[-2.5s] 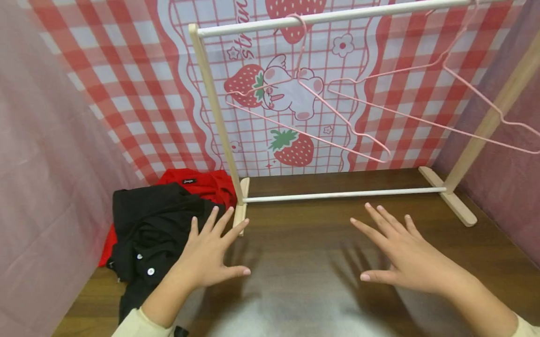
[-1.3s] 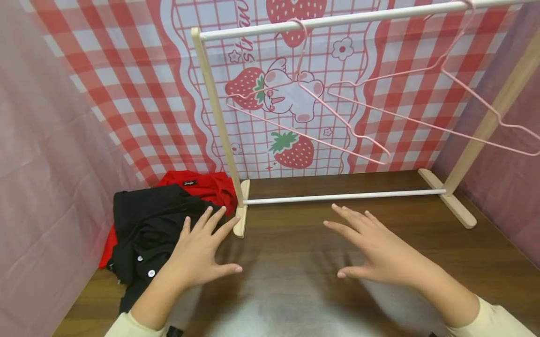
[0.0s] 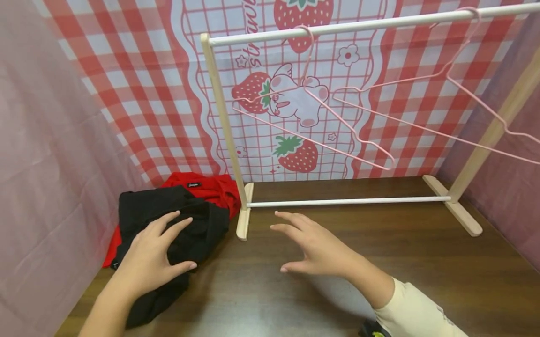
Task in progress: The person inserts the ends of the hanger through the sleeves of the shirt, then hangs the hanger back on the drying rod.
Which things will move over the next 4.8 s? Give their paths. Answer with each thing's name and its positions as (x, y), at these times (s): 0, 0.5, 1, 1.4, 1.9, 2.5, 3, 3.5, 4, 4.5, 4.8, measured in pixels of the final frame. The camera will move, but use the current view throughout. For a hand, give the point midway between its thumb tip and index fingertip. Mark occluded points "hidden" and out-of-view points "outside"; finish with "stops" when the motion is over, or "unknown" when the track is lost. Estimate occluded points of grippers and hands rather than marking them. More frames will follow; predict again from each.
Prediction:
black button shirt: (181, 242) (181, 242) (181, 242) (181, 242) (167, 244) (167, 243) (168, 242) (168, 243) (167, 242) (172, 239) (177, 237)
left hand: (200, 241) (182, 242) (163, 241) (151, 236) (146, 233) (150, 235) (152, 233) (151, 229) (150, 227) (153, 220) (158, 217)
right hand: (281, 247) (260, 243) (241, 234) (231, 228) (223, 221) (224, 218) (222, 218) (226, 220) (230, 217) (241, 210) (250, 207)

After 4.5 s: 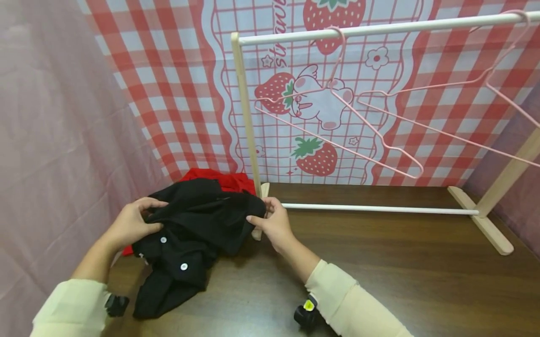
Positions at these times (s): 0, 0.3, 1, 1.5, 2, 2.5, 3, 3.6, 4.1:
black button shirt: (194, 235) (200, 233) (215, 227) (222, 226) (236, 228) (253, 228) (277, 231) (306, 235) (314, 228)
left hand: (173, 214) (178, 211) (197, 200) (214, 195) (237, 195) (258, 195) (281, 201) (316, 206) (312, 186)
right hand: (258, 210) (267, 207) (293, 201) (312, 196) (335, 195) (356, 194) (380, 195) (421, 199) (424, 197)

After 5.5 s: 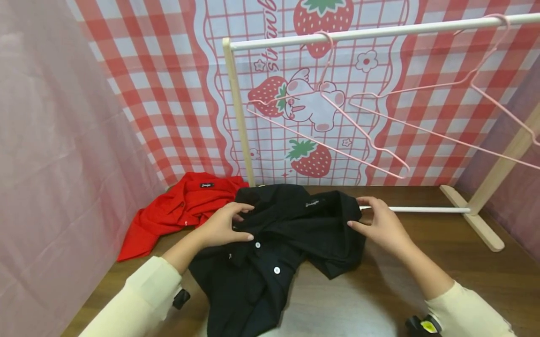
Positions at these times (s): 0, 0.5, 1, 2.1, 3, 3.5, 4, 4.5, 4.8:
black button shirt: (282, 242) (279, 242) (275, 245) (288, 245) (298, 244) (300, 244) (308, 245) stops
left hand: (258, 222) (232, 241) (225, 268) (238, 263) (248, 269) (248, 258) (256, 252) (259, 249) (265, 237)
right hand: (356, 211) (336, 235) (286, 268) (316, 254) (321, 291) (345, 287) (355, 255) (356, 251) (364, 244)

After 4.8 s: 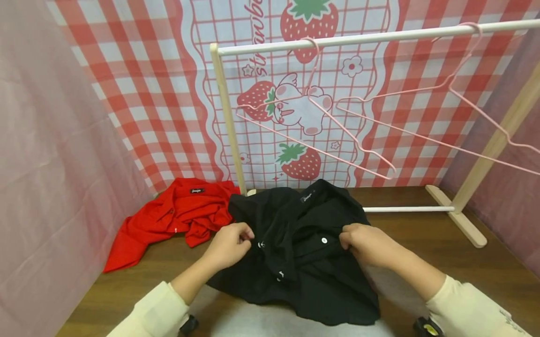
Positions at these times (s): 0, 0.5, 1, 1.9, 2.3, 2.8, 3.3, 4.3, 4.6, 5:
black button shirt: (300, 249) (301, 250) (299, 243) (295, 255) (299, 256) (312, 250) (314, 249) (316, 242) (316, 247) (314, 251)
left hand: (256, 240) (266, 237) (235, 205) (234, 251) (245, 261) (265, 258) (260, 241) (246, 189) (247, 206) (257, 232)
right hand: (354, 244) (357, 203) (377, 189) (348, 259) (351, 255) (367, 241) (370, 240) (398, 196) (398, 205) (378, 223)

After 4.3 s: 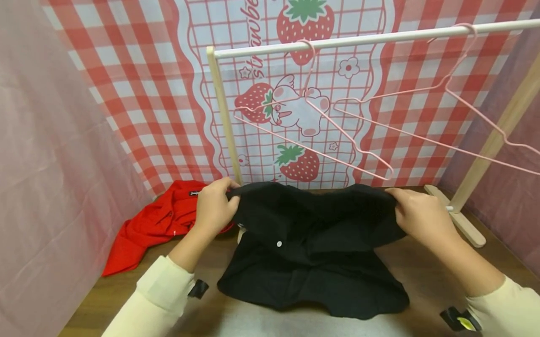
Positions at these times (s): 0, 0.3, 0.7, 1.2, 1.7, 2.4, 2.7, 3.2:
black button shirt: (314, 243) (314, 248) (313, 252) stops
left hand: (244, 191) (245, 208) (256, 234) (258, 227) (262, 224) (265, 221) (265, 219) (264, 217)
right hand: (396, 197) (395, 205) (376, 224) (378, 234) (380, 243) (451, 192) (484, 144) (488, 121)

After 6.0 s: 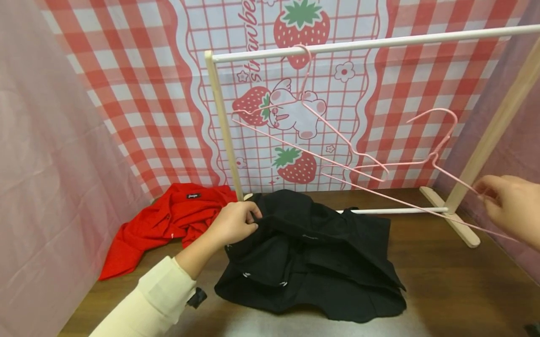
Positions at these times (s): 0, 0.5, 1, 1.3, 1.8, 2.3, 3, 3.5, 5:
pink wire hanger: (428, 185) (421, 201) (407, 218) (398, 228) (368, 246) (337, 240) (318, 235) (317, 229) (306, 233)
left hand: (263, 221) (264, 221) (264, 221) (264, 220) (268, 219) (282, 230) (301, 241) (297, 218) (298, 217)
right hand: (485, 194) (483, 205) unknown

